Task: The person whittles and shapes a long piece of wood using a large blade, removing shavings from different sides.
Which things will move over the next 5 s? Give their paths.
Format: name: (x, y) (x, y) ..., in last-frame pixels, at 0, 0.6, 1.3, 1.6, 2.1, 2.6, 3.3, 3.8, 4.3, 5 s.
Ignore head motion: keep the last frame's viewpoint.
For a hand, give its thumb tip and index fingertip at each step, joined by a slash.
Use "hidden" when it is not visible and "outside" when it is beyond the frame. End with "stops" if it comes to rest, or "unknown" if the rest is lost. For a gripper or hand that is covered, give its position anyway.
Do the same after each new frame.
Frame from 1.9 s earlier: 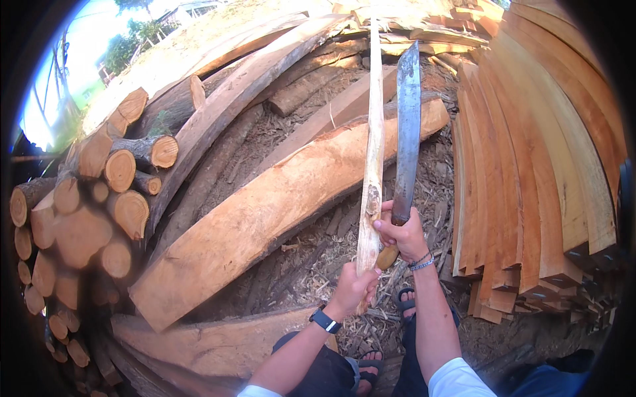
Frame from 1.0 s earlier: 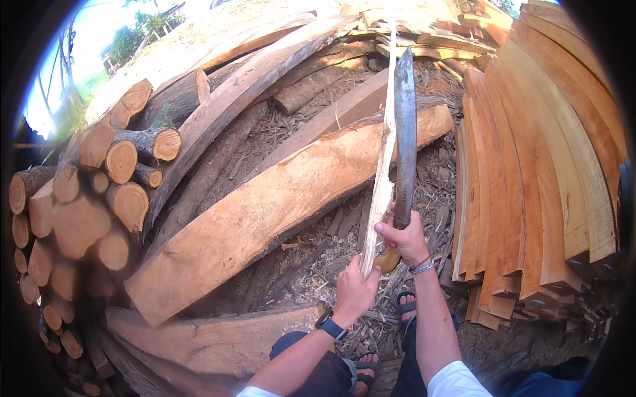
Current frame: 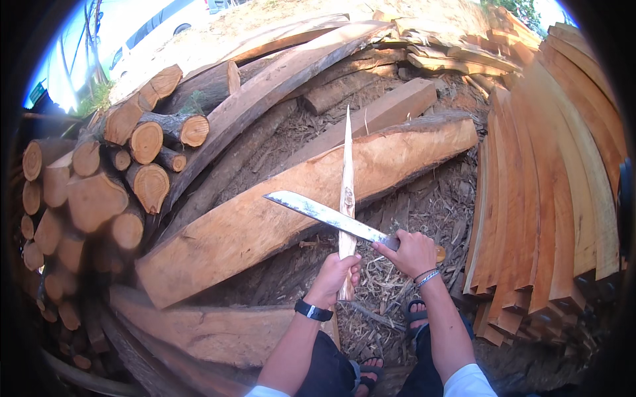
long pale wooden stick: (348, 198) (342, 202) (348, 204) (347, 204) (373, 285) (372, 264) (377, 237) (378, 226) (378, 225) (384, 231)
machete with wooden handle: (343, 222) (344, 223) (349, 217) (346, 216) (418, 163) (422, 168) (410, 184) (380, 231) (381, 229) (386, 232)
left hand: (361, 255)/(357, 261) (350, 260)/(346, 265) (354, 259)/(350, 265) (352, 262)/(353, 259) (342, 305)/(356, 292) (340, 279)/(350, 268) (357, 241)/(351, 233) (341, 211)/(352, 217) (347, 215)/(361, 224) (352, 220)/(356, 241)
right hand: (375, 246)/(402, 247) (373, 245)/(396, 249) (373, 245)/(394, 250) (371, 242)/(391, 251) (426, 206)/(423, 232) (433, 208)/(430, 236) (423, 224)/(420, 251) (397, 274)/(398, 294) stops

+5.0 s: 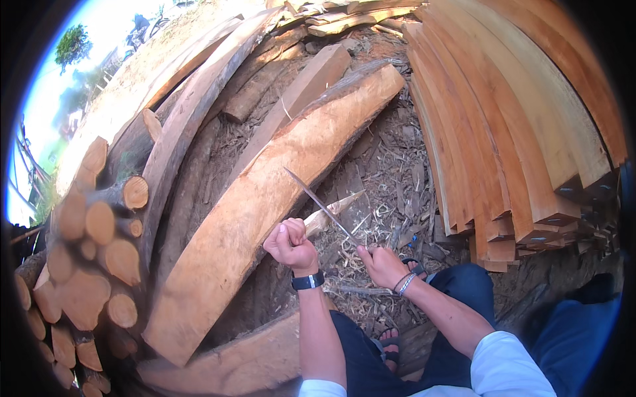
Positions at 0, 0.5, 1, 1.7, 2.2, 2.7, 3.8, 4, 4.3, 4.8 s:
long pale wooden stick: (318, 220) (322, 219) (323, 219) (318, 221) (312, 224) (297, 233) (297, 232) (300, 232) stops
machete with wooden handle: (331, 214) (332, 214) (331, 211) (321, 215) (318, 218) (309, 228) stops
left hand: (280, 224)/(295, 242) (282, 225)/(296, 243) (281, 227)/(294, 246) (281, 230)/(293, 247) (275, 230)/(288, 248) (263, 246)/(278, 261) (266, 240)/(281, 255) (272, 242)/(285, 257) stops
right hand: (359, 249)/(373, 266) (357, 246)/(369, 263) (356, 245)/(367, 257) (355, 246)/(366, 257) (353, 253)/(363, 264) (345, 263)/(356, 271) stops

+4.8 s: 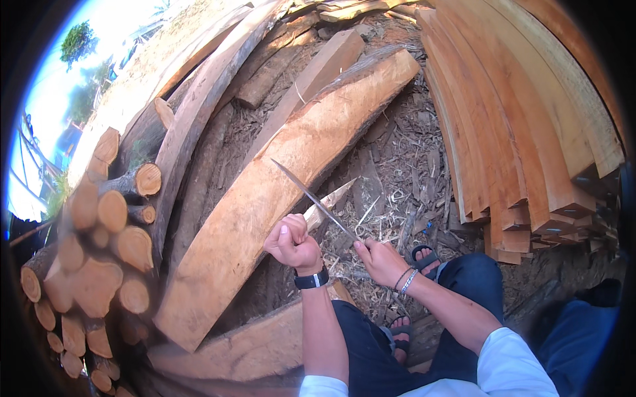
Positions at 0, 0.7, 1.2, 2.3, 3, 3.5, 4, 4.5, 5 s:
long pale wooden stick: (315, 214) (318, 205) (323, 208) (327, 205) (327, 207) (309, 209) (301, 211) (306, 209) (311, 208)
machete with wooden handle: (324, 209) (328, 204) (330, 205) (334, 202) (337, 202) (337, 186) (330, 196) (327, 193) (335, 197)
left hand: (282, 225)/(296, 241) (277, 219)/(294, 231) (287, 220)/(301, 234) (295, 218)/(306, 235) (295, 217)/(304, 233) (285, 222)/(297, 233) (285, 214)/(298, 229) (292, 213)/(306, 229) (291, 216)/(309, 229)
right hand: (356, 242)/(369, 253) (365, 238)/(377, 250) (368, 241)/(380, 252) (371, 236)/(381, 247) (368, 236)/(378, 246) (372, 229)/(377, 241) (367, 234)/(372, 247) (364, 238)/(372, 242) (368, 232)/(376, 239)

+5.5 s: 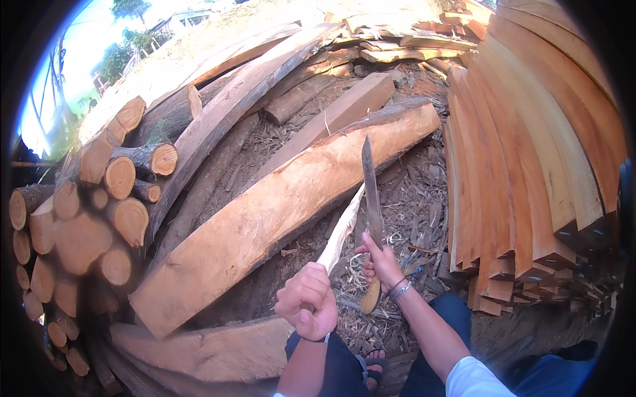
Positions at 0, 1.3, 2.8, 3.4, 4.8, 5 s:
long pale wooden stick: (336, 241) (249, 217) (152, 355) (152, 334) (159, 265) (179, 246)
machete with wooden handle: (374, 213) (283, 224) (355, 259) (379, 278) (339, 225) (342, 220)
left hand: (307, 313)/(322, 305) (243, 228)/(280, 218) (161, 363)/(170, 341) (148, 322)/(170, 317) (135, 237)/(144, 269) (173, 227)/(180, 252)
right hand: (365, 234)/(360, 255) (316, 293)/(317, 267) (373, 248)/(372, 240) (389, 281)/(396, 271) (352, 263)/(363, 264) (351, 261)/(363, 262)

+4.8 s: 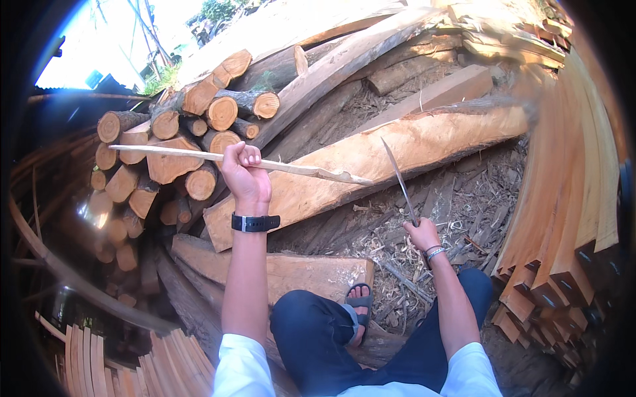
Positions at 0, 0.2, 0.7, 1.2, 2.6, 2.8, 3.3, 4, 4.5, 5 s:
long pale wooden stick: (248, 162) (267, 158) (297, 166) (276, 177) (298, 139) (337, 141) (340, 137) (286, 167) (297, 158) (299, 177)
machete with wooden handle: (403, 189) (407, 184) (379, 182) (350, 182) (375, 176) (395, 195) (395, 198) (358, 186) (372, 181) (364, 186)
left hand: (238, 141)/(237, 162) (265, 145)/(266, 162) (306, 149)/(311, 164) (280, 160)/(286, 177) (316, 134)/(300, 134) (339, 143)/(319, 135) (341, 140)/(328, 135) (234, 176)/(266, 176) (227, 169)/(278, 178) (235, 207)/(274, 200)
right hand: (404, 224)/(414, 231) (403, 222)/(415, 229) (380, 213)/(388, 230) (358, 216)/(366, 230) (387, 207)/(391, 223) (398, 207)/(402, 226) (395, 205)/(398, 226) (373, 217)/(379, 230) (390, 207)/(394, 230) (380, 218)/(387, 231)

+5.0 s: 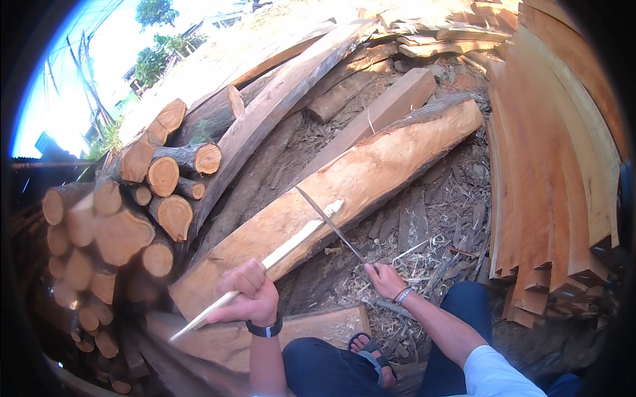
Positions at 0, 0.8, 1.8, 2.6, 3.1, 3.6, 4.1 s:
long pale wooden stick: (270, 261) (269, 260) (268, 257) (275, 251) (277, 251) (277, 250) (273, 247)
machete with wooden handle: (339, 233) (342, 228) (322, 223) (327, 231) (341, 232) (337, 224) (315, 221)
left hand: (203, 323)/(247, 296) (208, 315)/(247, 289) (197, 310)/(236, 284) (195, 304)/(235, 281) (193, 301)/(233, 279) (203, 305)/(246, 279) (201, 295)/(243, 271)
right hand: (366, 265)/(376, 275) (367, 261)/(375, 272) (355, 263)/(367, 272) (358, 264)/(370, 275) (361, 262)/(372, 276) (360, 258)/(368, 275) (355, 263)/(363, 275)

